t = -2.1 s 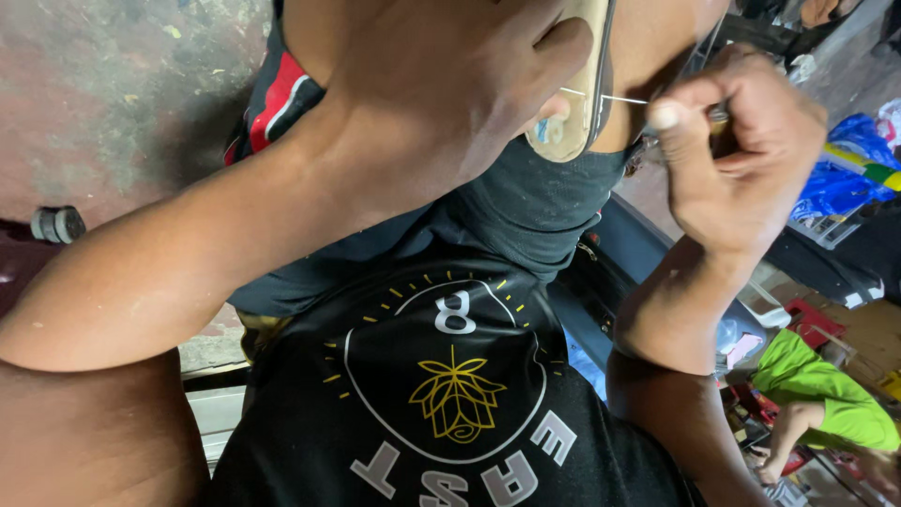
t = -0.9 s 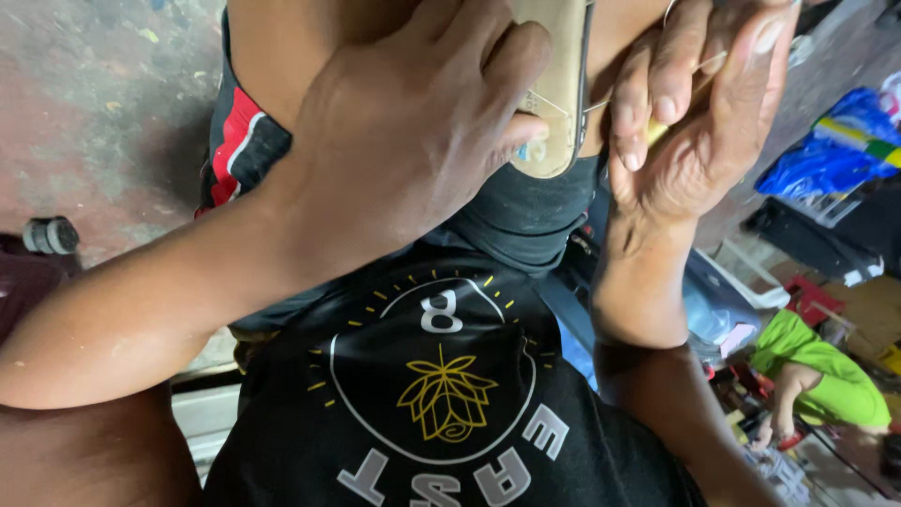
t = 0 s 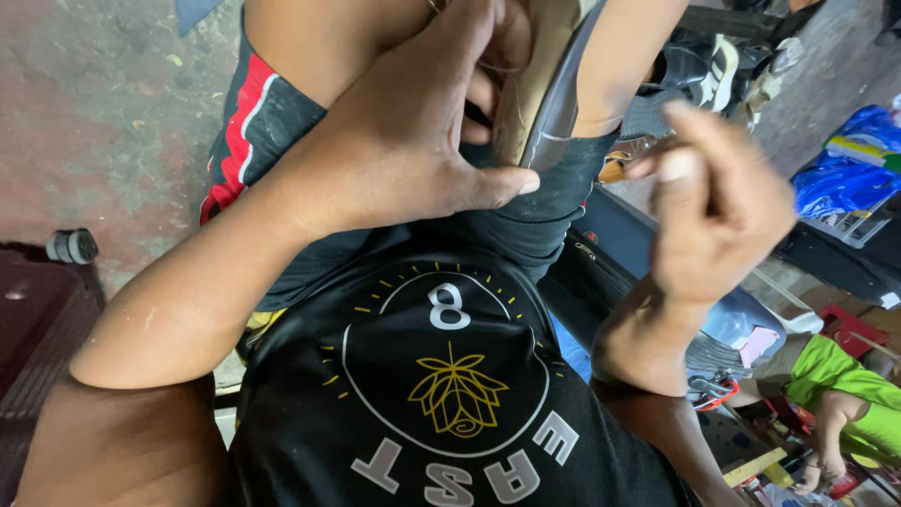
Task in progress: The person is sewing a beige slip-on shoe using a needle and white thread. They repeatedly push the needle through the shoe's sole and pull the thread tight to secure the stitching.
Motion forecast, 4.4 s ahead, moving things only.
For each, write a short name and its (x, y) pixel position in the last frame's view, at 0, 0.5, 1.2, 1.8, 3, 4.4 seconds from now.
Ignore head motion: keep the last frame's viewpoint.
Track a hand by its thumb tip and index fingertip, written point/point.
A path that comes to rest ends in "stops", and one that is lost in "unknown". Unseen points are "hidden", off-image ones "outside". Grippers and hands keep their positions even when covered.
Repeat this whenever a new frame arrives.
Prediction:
beige slip-on shoe: (546, 68) (555, 71) (553, 95) (550, 95) (531, 106) (553, 97)
yellow-handled sewing awl needle: (665, 160) (636, 193) (632, 157) (639, 145) (610, 135) (636, 122)
white thread: (584, 130) (584, 130) (584, 130) (584, 130) (584, 130) (461, 108)
left hand: (536, 186)/(527, 17) (533, 194)/(539, 10) (539, 138)/(528, 79) (537, 108)/(516, 96) (525, 117)/(491, 110) (325, 116)/(298, 55)
right hand: (692, 150)/(684, 120) (595, 158)/(590, 126) (610, 135)/(594, 117) (598, 130)/(588, 125) (560, 136)/(579, 140) (592, 115)/(609, 127)

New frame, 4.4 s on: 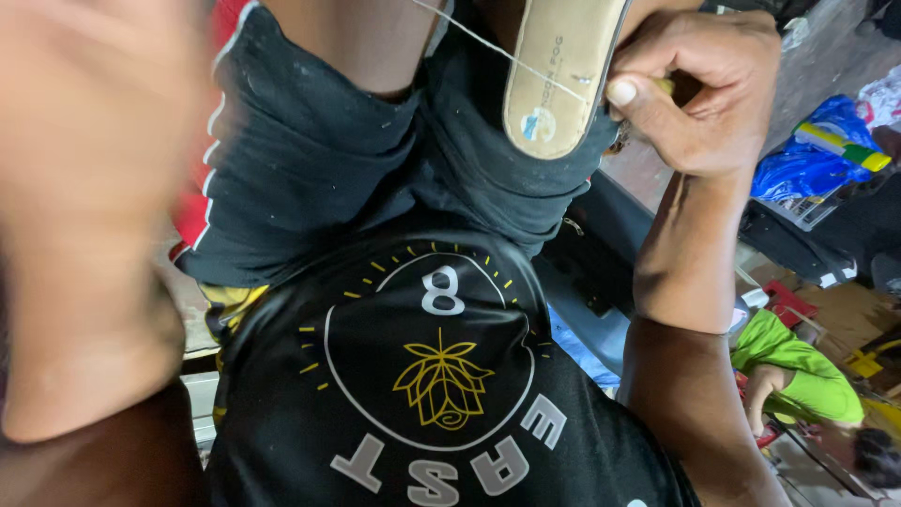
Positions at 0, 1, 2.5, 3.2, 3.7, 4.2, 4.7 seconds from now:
beige slip-on shoe: (567, 54) (527, 47) (537, 64) (516, 70) (502, 77) (500, 11) (520, 102)
yellow-handled sewing awl needle: (656, 89) (602, 106) (572, 92) (582, 90) (590, 96) (593, 94) (542, 120)
white thread: (500, 52) (510, 91) (525, 98) (543, 122) (538, 108) (571, 110) (513, 60)
left hand: (318, 52)/outside (486, 92)/(481, 69) (538, 143)/(514, 7) (517, 137)/(506, 17) (509, 144)/(500, 20) (546, 113)/(547, 89) (501, 63)/(516, 67)
right hand: (610, 77)/(624, 92) (559, 97)/(575, 96) (558, 104)/(621, 111) (550, 119)/(628, 104) (624, 115)/(678, 134) (586, 131)/(645, 137) (514, 141)/(553, 119)

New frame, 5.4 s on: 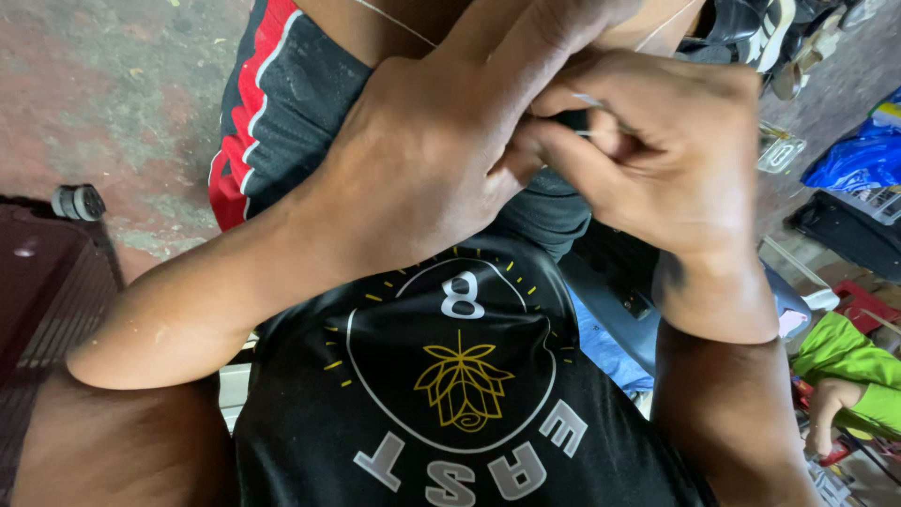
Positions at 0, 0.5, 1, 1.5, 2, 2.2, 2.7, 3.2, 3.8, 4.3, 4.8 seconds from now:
beige slip-on shoe: (521, 110) (517, 111) (515, 115) (560, 44) (575, 63) (560, 63) (561, 78) (527, 74) (525, 65) (567, 74) (553, 80)
yellow-handled sewing awl needle: hidden hidden (554, 131) (643, 113) (637, 123) (628, 128) (623, 151) (616, 176) (607, 122) (651, 118) (656, 155)
white thread: (588, 101) (619, 63) (650, 23) (605, 90) (611, 100) (589, 116) (497, 102) (557, 125) (554, 95) (603, 109) (674, 127)
left hand: (518, 147)/(565, 20) (510, 157)/(550, 6) (488, 143)/(558, 19) (483, 118)/(458, 104) (526, 104)/(506, 82) (506, 93)/(457, 70) (237, 67)/(209, 26) (477, 115)/(468, 92) (456, 49)/(471, 27) (523, 108)/(508, 80) (511, 128)/(483, 100)

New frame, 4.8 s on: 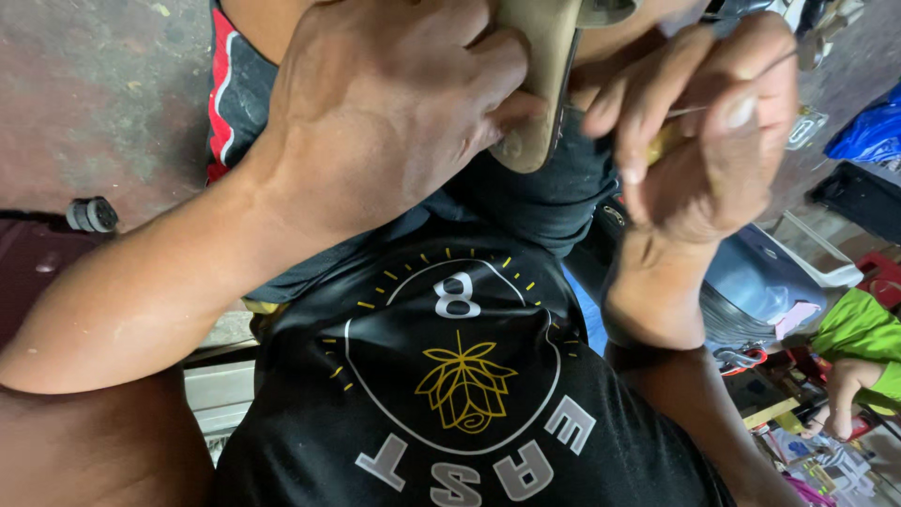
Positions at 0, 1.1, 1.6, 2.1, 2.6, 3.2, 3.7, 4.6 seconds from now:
beige slip-on shoe: (546, 63) (535, 51) (542, 32) (547, 39) (564, 59) (572, 65) (580, 54) (569, 67)
yellow-handled sewing awl needle: (664, 141) hidden (632, 149) (632, 143) (670, 122) (687, 86) (686, 76) (661, 96)
white thread: (684, 110) (578, 114) stops
left hand: (502, 119)/(469, 91) (555, 149)/(507, 28) (538, 147)/(512, 28) (556, 146)/(532, 10) (541, 71)/(528, 56) (563, 65)/(535, 70) (554, 73)/(548, 65) (531, 89)/(531, 78)
right hand: (735, 105)/(704, 105) (684, 112)/(662, 86) (596, 126)/(577, 79) (608, 116)/(585, 84) (658, 102)/(616, 79) (628, 74)/(634, 72) (622, 80)/(640, 75) (601, 99)/(622, 96)

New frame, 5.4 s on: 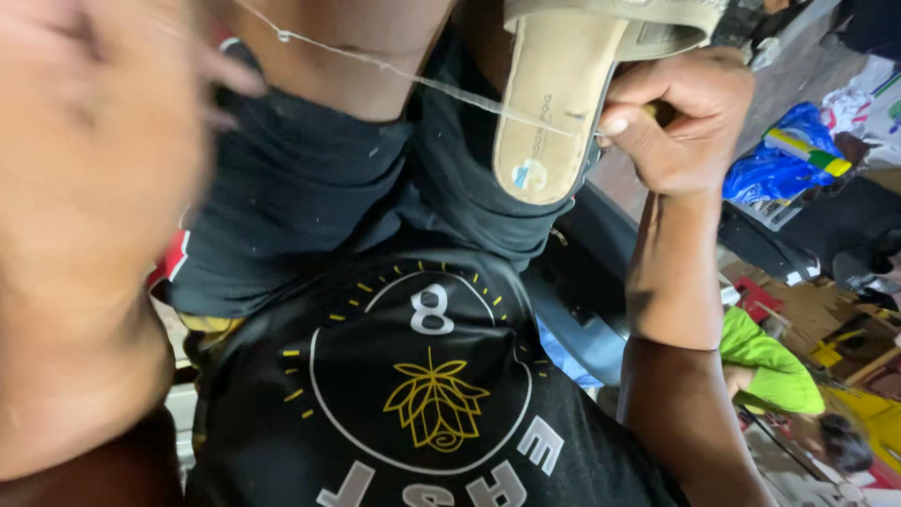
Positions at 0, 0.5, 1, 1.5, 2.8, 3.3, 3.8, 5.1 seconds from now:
beige slip-on shoe: (566, 77) (542, 69) (536, 70) (527, 83) (527, 75) (528, 57) (514, 50) (514, 27)
yellow-handled sewing awl needle: (650, 113) (635, 109) (617, 119) (554, 122) (582, 90) (585, 121) (546, 179) hidden
white thread: (472, 99) (528, 133) (510, 117) (516, 118) (538, 111) (560, 120) (351, 49) (392, 74)
left hand: outside/(248, 47) (456, 126)/(427, 130) (491, 110)/(490, 80) (485, 135)/(479, 104) (522, 134)/(513, 33) (517, 172)/(539, 105) (518, 141)/(529, 125) (495, 165)/(559, 66)
right hand: (609, 108)/(614, 114) (587, 96)/(595, 104) (578, 112)/(579, 114) (563, 134)/(584, 133) (580, 125)/(648, 118) (581, 139)/(640, 149) (515, 187)/(581, 146) (769, 68)/(760, 60)

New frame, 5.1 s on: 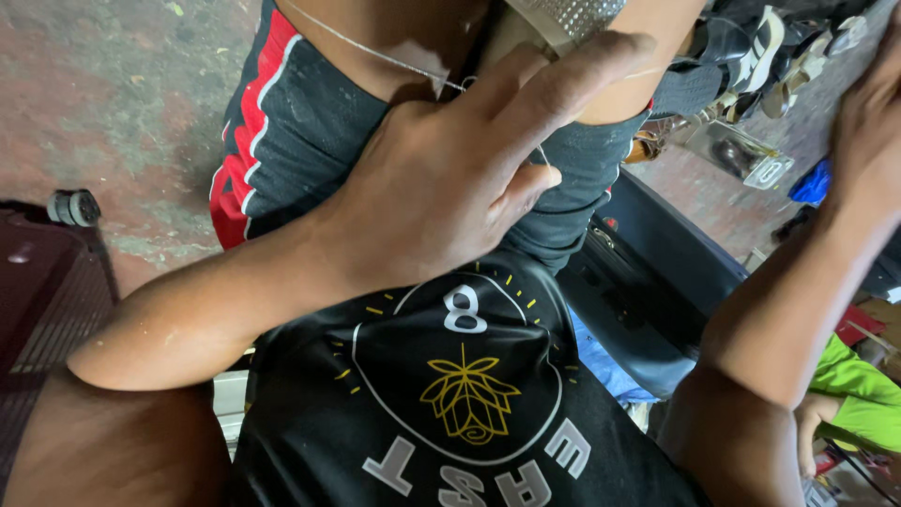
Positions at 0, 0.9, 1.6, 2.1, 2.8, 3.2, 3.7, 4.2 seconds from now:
beige slip-on shoe: (542, 25) (531, 69) (554, 78) (549, 87) (528, 82) (524, 81) (542, 67) (535, 90)
yellow-handled sewing awl needle: hidden (592, 156) (599, 159) (599, 164) (597, 148) (595, 138) (622, 104) (667, 166)
white thread: (436, 80) (558, 115) (570, 138) (505, 114) (552, 130) (545, 114) (576, 106) (619, 124)
left hand: (527, 165)/(584, 61) (463, 131)/(457, 91) (470, 139)/(446, 94) (275, 52)/(250, 62) (460, 119)/(462, 99) (429, 88)/(457, 49) (480, 109)/(474, 126) (470, 124)/(470, 90)
right hand: (851, 53)/(841, 44) (492, 156)/(589, 93) (507, 163)/(595, 104) (509, 172)/(599, 114) (510, 195)/(635, 92) (498, 140)/(566, 100) (516, 135)/(583, 114) (704, 130)/(683, 130)

